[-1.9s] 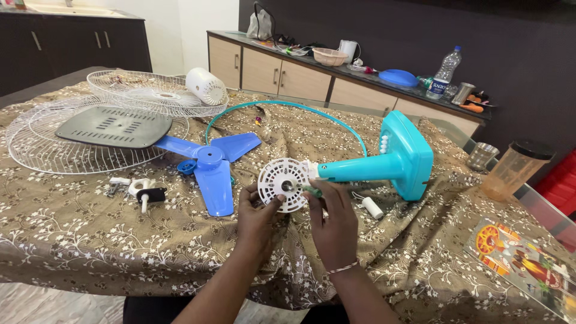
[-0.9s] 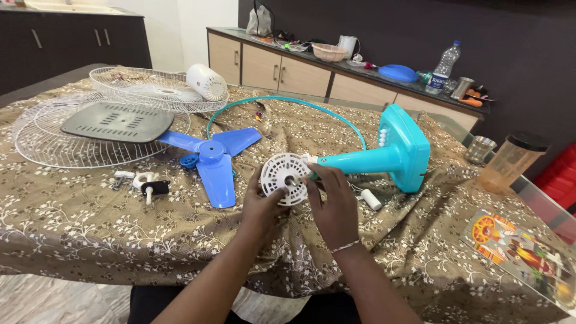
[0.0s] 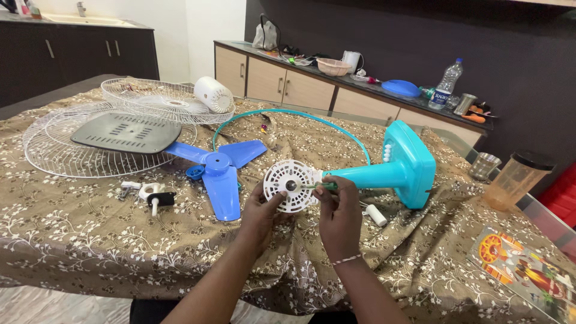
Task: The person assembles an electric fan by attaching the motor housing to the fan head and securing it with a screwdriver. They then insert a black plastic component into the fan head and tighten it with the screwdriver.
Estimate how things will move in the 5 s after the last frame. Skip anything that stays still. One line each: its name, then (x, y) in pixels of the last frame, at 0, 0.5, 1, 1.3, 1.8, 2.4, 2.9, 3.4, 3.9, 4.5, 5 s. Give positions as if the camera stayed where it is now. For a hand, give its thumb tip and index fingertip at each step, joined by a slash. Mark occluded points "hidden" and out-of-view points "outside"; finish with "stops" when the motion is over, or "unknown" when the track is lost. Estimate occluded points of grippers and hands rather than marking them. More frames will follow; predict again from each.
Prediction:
green-handled screwdriver: (323, 185) (322, 186) (308, 191) (304, 191) (309, 188) (314, 183) (313, 183) (307, 187) (318, 180) (316, 183) (315, 185)
right hand: (320, 189)/(327, 179) (317, 188)/(325, 180) (302, 196)/(303, 180) (303, 196)/(300, 172) (313, 191)/(306, 169) (306, 187)/(312, 178) (308, 190)/(310, 170) (308, 189)/(306, 166) (317, 181)/(320, 156) (314, 187)/(317, 162) (316, 186)/(316, 163)

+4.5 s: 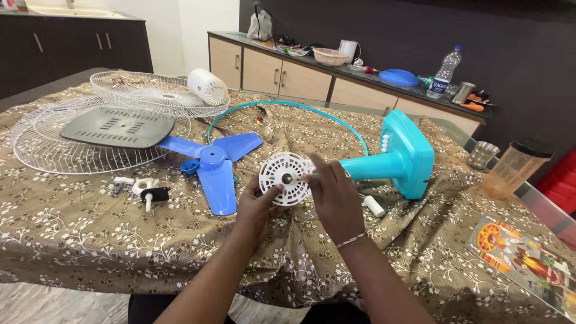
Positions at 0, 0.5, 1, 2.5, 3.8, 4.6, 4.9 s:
green-handled screwdriver: (311, 175) (309, 177) hidden (301, 179) (307, 175) (299, 179) (307, 170)
right hand: (309, 180)/(312, 154) (311, 178)/(311, 154) (301, 190)/(294, 172) (305, 185)/(300, 160) (312, 179)/(312, 150) (299, 181)/(299, 158) (306, 175)/(306, 155)

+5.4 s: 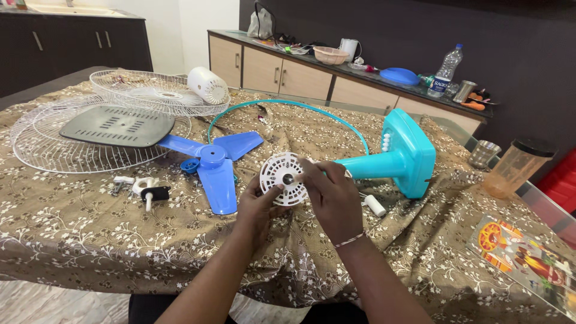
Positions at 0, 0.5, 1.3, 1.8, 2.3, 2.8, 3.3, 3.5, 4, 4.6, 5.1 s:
fan motor with round white perforated cover: (285, 179) (287, 179) (286, 178) (286, 179) (286, 180) (286, 179) (286, 180) (287, 180) (287, 179) (298, 189) (306, 191)
green-handled screwdriver: (301, 176) (302, 175) (307, 175) (303, 177) (304, 178) (301, 178) (308, 172) (303, 171) (315, 186) (319, 205) (330, 212)
left hand: (281, 185)/(273, 173) (282, 186)/(272, 172) (281, 186)/(270, 172) (281, 187)/(271, 173) (281, 187)/(270, 174) (281, 186)/(273, 173) (282, 187)/(272, 172) (282, 187)/(271, 172) (282, 188)/(271, 172) (297, 205)/(275, 173) (306, 185)/(306, 150)
right hand: (304, 180)/(301, 159) (303, 180)/(298, 158) (313, 179)/(306, 156) (307, 178)/(306, 159) (307, 180)/(306, 161) (303, 181)/(299, 161) (305, 173)/(305, 155) (309, 176)/(300, 159) (309, 187)/(321, 190) (327, 212)/(322, 214) (327, 216)/(331, 213)

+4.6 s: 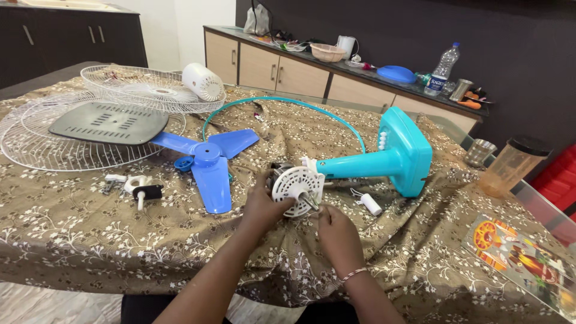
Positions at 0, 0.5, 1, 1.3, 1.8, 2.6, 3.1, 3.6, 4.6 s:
green-handled screwdriver: (314, 204) (325, 212) (323, 203) (325, 205) (314, 201) (310, 201) (318, 202) (318, 207) (320, 209)
left hand: (292, 204)/(270, 172) (301, 184)/(301, 149) (311, 179)/(303, 171) (304, 180)/(299, 168) (292, 179)/(292, 167) (289, 181)/(291, 170) stops
right hand: (322, 211)/(318, 213) (322, 216)/(326, 212) (332, 211)/(330, 203) (331, 201)/(328, 211) (316, 204)/(319, 208) (315, 204)/(313, 222) (321, 208)/(324, 200) (323, 203)/(316, 211) (317, 212)/(325, 219)

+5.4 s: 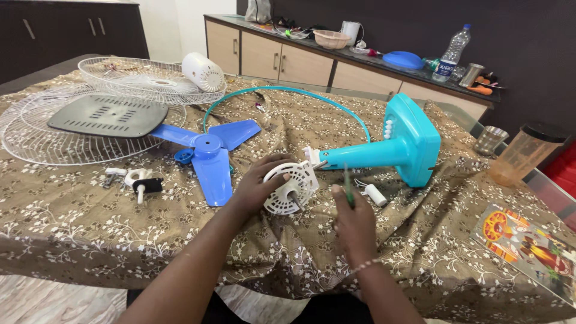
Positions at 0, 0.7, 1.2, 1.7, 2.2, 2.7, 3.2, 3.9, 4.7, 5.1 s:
fan motor with round white perforated cover: (288, 186) (291, 184) (290, 183) (296, 181) (295, 182) (291, 183) (285, 184) (282, 184) (278, 161) (273, 143)
green-handled screwdriver: (348, 189) (331, 191) (319, 194) hidden hidden hidden hidden hidden (313, 186) (313, 186)
left hand: (288, 178)/(294, 164) (282, 188)/(281, 157) (241, 188)/(241, 170) (294, 205)/(273, 160) (287, 203)/(276, 156) (291, 200)/(272, 158) (276, 200)/(274, 160) (273, 197)/(269, 160) (270, 171)/(264, 145) (266, 151)/(260, 129)
right hand: (336, 189)/(331, 203) (330, 194)/(336, 186) (325, 195)/(333, 173) (307, 200)/(325, 161) (309, 201)/(324, 160) (305, 197)/(318, 160) (312, 201)/(314, 168) (304, 195)/(310, 176) (318, 170)/(316, 156) (317, 181)/(315, 177)

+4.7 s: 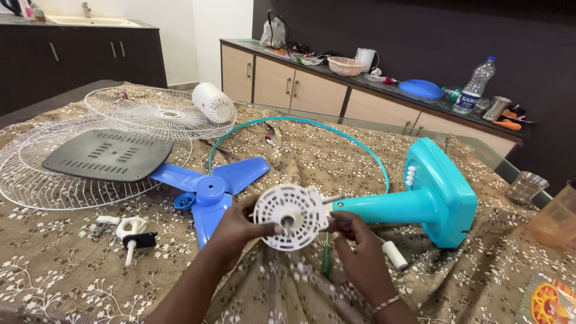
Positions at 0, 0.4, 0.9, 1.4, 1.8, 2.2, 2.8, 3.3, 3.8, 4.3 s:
fan motor with round white perforated cover: (288, 216) (283, 194) (283, 208) (282, 204) (280, 206) (279, 203) (275, 200) (276, 202) (282, 206) (275, 192)
turquoise fan stand with base: (424, 202) (424, 202) (424, 202) (430, 195) (410, 184) (414, 184) (448, 206) (429, 193) (429, 192) (432, 196)
left hand: (278, 233)/(273, 197) (274, 209)/(269, 178) (275, 224)/(272, 181) (271, 222)/(268, 183) (270, 222)/(268, 182) (269, 219)/(265, 180) (267, 217)/(262, 177) (268, 220)/(266, 179) (272, 219)/(269, 182) (258, 188)/(264, 182)
right hand: (334, 233)/(332, 215) (332, 241)/(329, 234) (360, 206)/(355, 214) (389, 192)/(372, 197) (386, 191)/(368, 195) (383, 202)/(372, 199) (376, 225)/(371, 204) (404, 195)/(384, 197) (398, 199)/(383, 197) (394, 200)/(382, 195)

